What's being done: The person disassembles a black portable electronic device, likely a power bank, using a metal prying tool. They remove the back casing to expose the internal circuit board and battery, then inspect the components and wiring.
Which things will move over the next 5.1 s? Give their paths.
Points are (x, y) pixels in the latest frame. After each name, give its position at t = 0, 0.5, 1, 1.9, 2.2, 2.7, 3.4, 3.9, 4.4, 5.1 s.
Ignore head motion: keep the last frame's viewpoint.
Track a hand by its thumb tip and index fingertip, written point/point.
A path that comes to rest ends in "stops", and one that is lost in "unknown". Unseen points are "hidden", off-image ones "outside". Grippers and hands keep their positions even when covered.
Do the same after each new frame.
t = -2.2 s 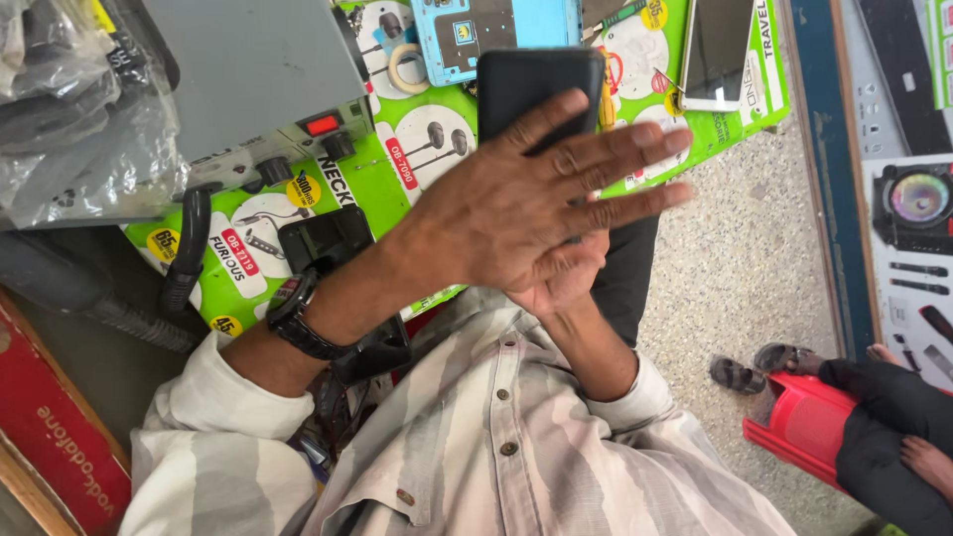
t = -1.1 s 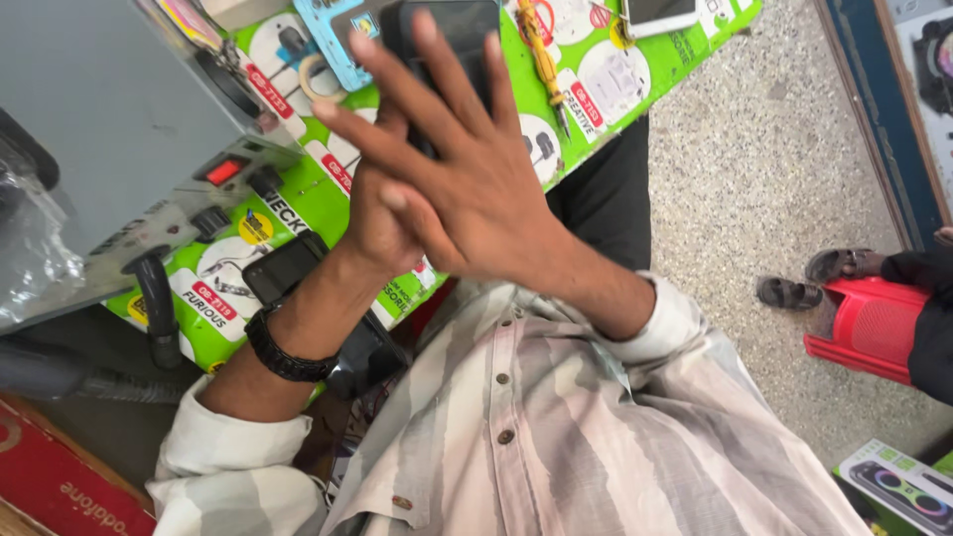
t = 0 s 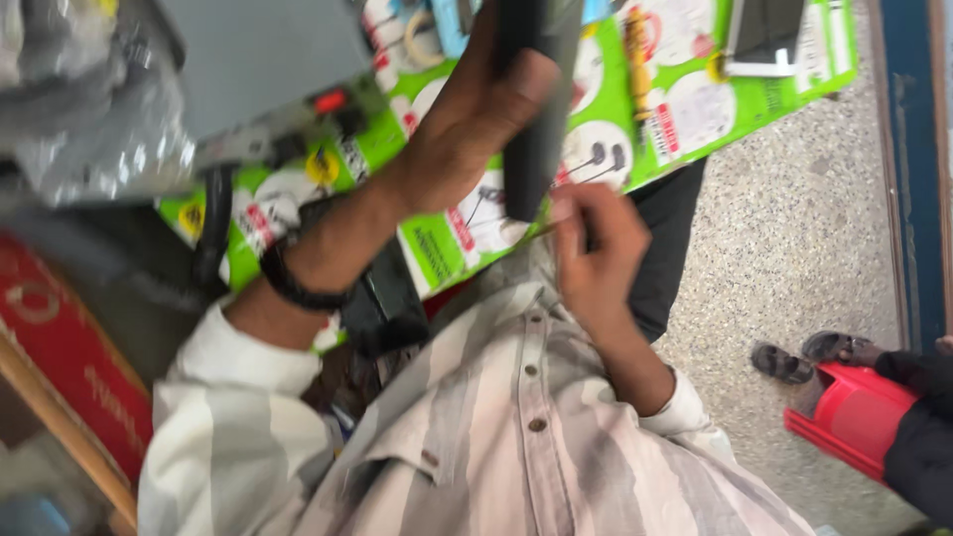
black power bank: (536, 97) (549, 87) (522, 100) (522, 115) (525, 96) (547, 91) (583, 120) (594, 120) (595, 116) (583, 119)
black smartphone: (383, 302) (405, 266) (395, 241) (392, 253) (405, 276) (462, 280) stops
left hand: (533, 82)/(551, 4) (555, 164)/(540, 36) (471, 74)/(504, 42) (464, 62)/(504, 66) (455, 27)/(555, 35) (490, 20)/(556, 24) (599, 185)/(625, 98) (592, 185)/(632, 118) (599, 194)/(635, 137) (585, 197)/(617, 152)
right hand: (553, 204)/(556, 188) (389, 297)/(402, 204) (387, 297)/(407, 242) (383, 298)/(400, 248) (447, 264)/(462, 221) (591, 219)/(601, 138) (635, 179)/(646, 133) (629, 177)/(654, 135) (625, 178)/(638, 115) (601, 189)/(625, 122)

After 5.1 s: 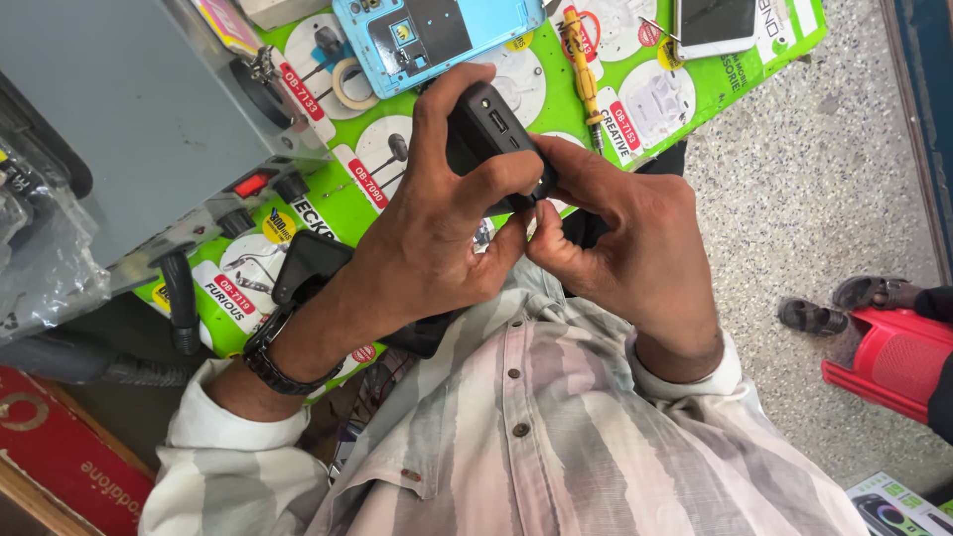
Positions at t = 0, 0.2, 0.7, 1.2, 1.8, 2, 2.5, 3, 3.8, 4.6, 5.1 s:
black power bank: (494, 143) (483, 147) (474, 146) (475, 146) (470, 147) (456, 129) (487, 182) (508, 180) (500, 179) (519, 152) (497, 168)
left hand: (521, 215)/(527, 175) (516, 224)/(521, 183) (482, 235)/(507, 178) (470, 237)/(499, 182) (489, 203)/(484, 160) (469, 157)/(442, 111) (481, 178)/(455, 83) (488, 218)/(483, 140) (471, 217)/(485, 123) (493, 224)/(472, 84) (501, 220)/(513, 106)
right hand: (528, 210)/(538, 138) (515, 217)/(520, 150) (512, 216)/(518, 152) (496, 223)/(526, 168) (475, 215)/(496, 183) (481, 207)/(497, 166) (539, 261)/(550, 109) (492, 252)/(527, 135) (487, 255)/(530, 170) (543, 222)/(633, 104) (538, 244)/(570, 112)

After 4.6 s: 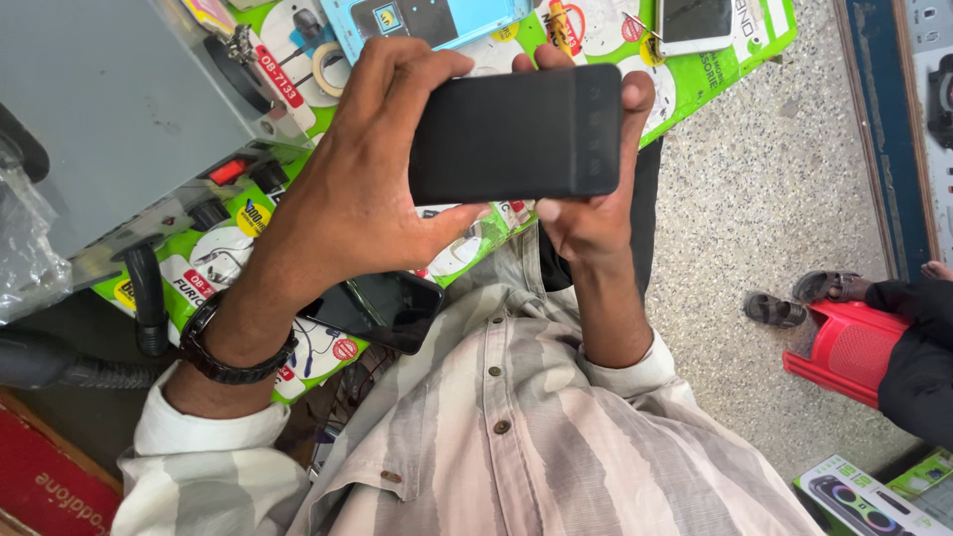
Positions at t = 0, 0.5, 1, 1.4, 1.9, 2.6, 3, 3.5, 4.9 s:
black power bank: (509, 134) (487, 151) (469, 150) (465, 153) (468, 172) (497, 121) (499, 133) (458, 122) (439, 127)
left hand: (482, 208)/(465, 61) (490, 204)/(506, 83) (456, 178)/(507, 106) (456, 189)/(505, 113) (456, 220)/(524, 141) (520, 192)/(536, 144) (480, 161)/(514, 79) (462, 156)/(515, 112) (487, 174)/(515, 143)
right hand: (533, 206)/(622, 89) (526, 229)/(559, 97) (530, 204)/(549, 108) (527, 188)/(544, 110) (547, 166)/(544, 142) (553, 187)/(566, 125) (543, 194)/(556, 140) (525, 186)/(544, 100) (533, 179)/(534, 142)

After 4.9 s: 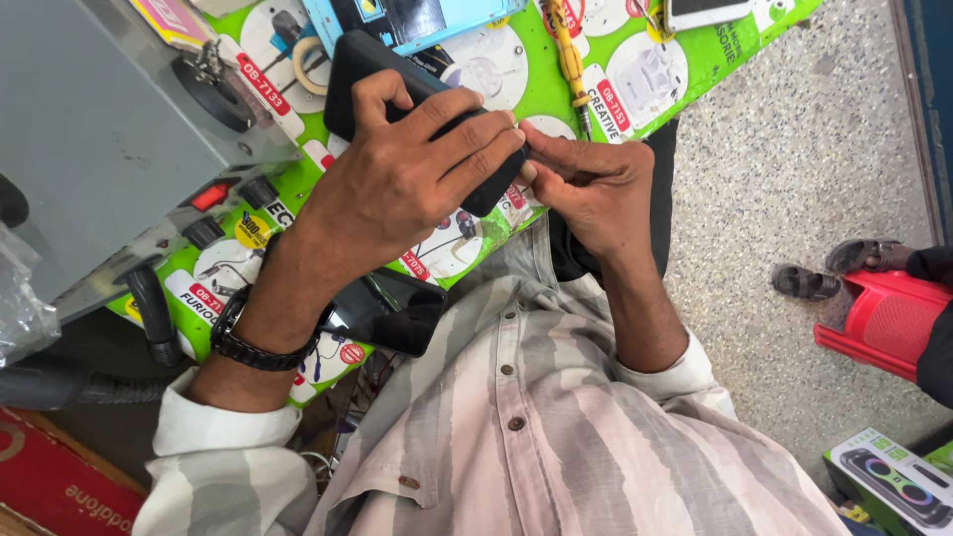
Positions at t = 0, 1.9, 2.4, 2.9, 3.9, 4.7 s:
black power bank: (424, 122) (402, 93) (396, 108) (409, 116) (441, 131) (445, 141)
thin black prying sheet with gold lettering: hidden hidden hidden hidden (719, 249) (607, 313)
left hand: (477, 171)/(505, 137) (483, 98)/(373, 47) (496, 118)/(369, 73) (485, 125)/(375, 81) (489, 152)/(422, 102) (472, 189)/(422, 129)

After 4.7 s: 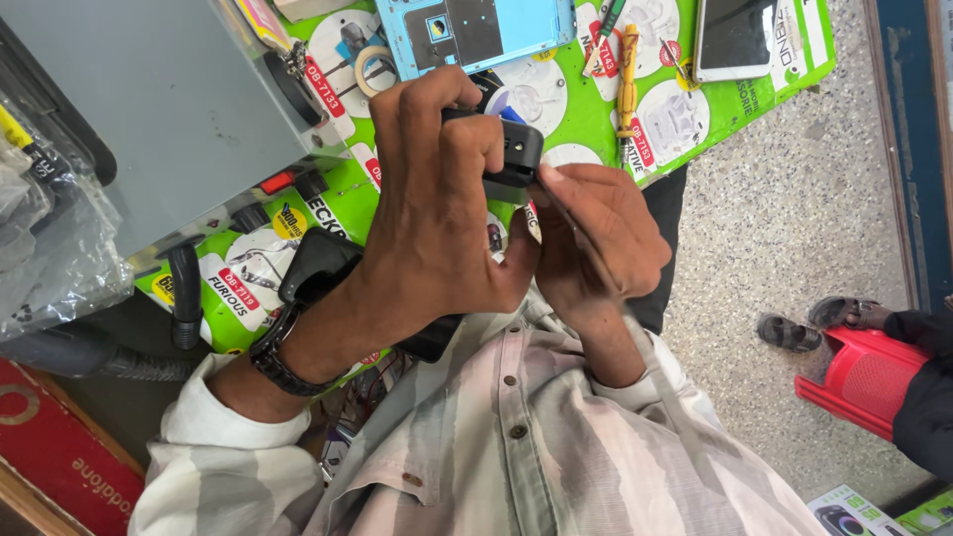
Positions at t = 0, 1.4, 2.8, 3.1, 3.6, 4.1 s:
black power bank: (503, 158) (459, 139) (467, 139) (472, 138) (474, 135) (503, 140)
thin black prying sheet with gold lettering: (633, 328) (584, 276) (586, 324) (575, 332) (597, 219) (713, 236)
left hand: (518, 203)/(488, 144) (445, 102)/(401, 103) (479, 139)/(440, 128) (484, 149)/(456, 131) (505, 154)/(462, 108) (527, 184)/(511, 126)
right hand: (541, 186)/(556, 170) (497, 194)/(511, 186) (494, 177)/(510, 170) (492, 180)/(510, 173) (505, 185)/(525, 167) (536, 185)/(556, 166)

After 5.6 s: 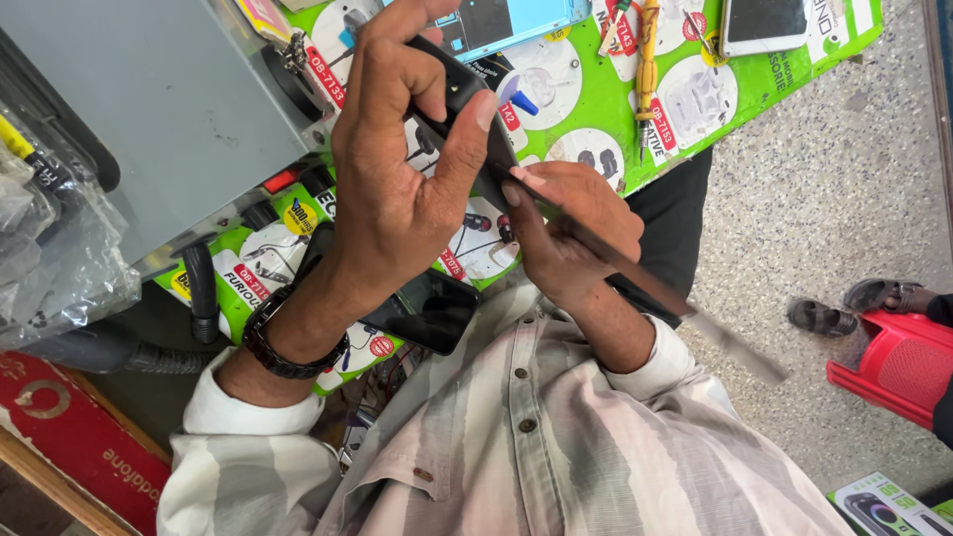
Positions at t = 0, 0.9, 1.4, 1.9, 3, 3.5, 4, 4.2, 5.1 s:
black power bank: (469, 119) (457, 122) (466, 106) (492, 135) (512, 145) (524, 184) (523, 176) (558, 156) (553, 199)
thin black prying sheet with gold lettering: (648, 283) (484, 339) (535, 275) (774, 256) (679, 237) (654, 24) outside stops
left hand: (485, 103)/(436, 106) (480, 108)/(430, 122) (456, 71)/(386, 13) (418, 74)/(398, 93) (445, 108)/(392, 123) (514, 151)/(435, 154) (563, 237)/(493, 130) (564, 245)/(512, 77) (522, 264)/(531, 111)
right hand: (515, 182)/(530, 177) (486, 216)/(499, 179) (529, 185)/(538, 162) (620, 173)/(633, 172) (621, 212)/(643, 201) (688, 60)/(729, 12) (530, 281)/(540, 121) (536, 268)/(546, 123) (520, 235)/(561, 109)

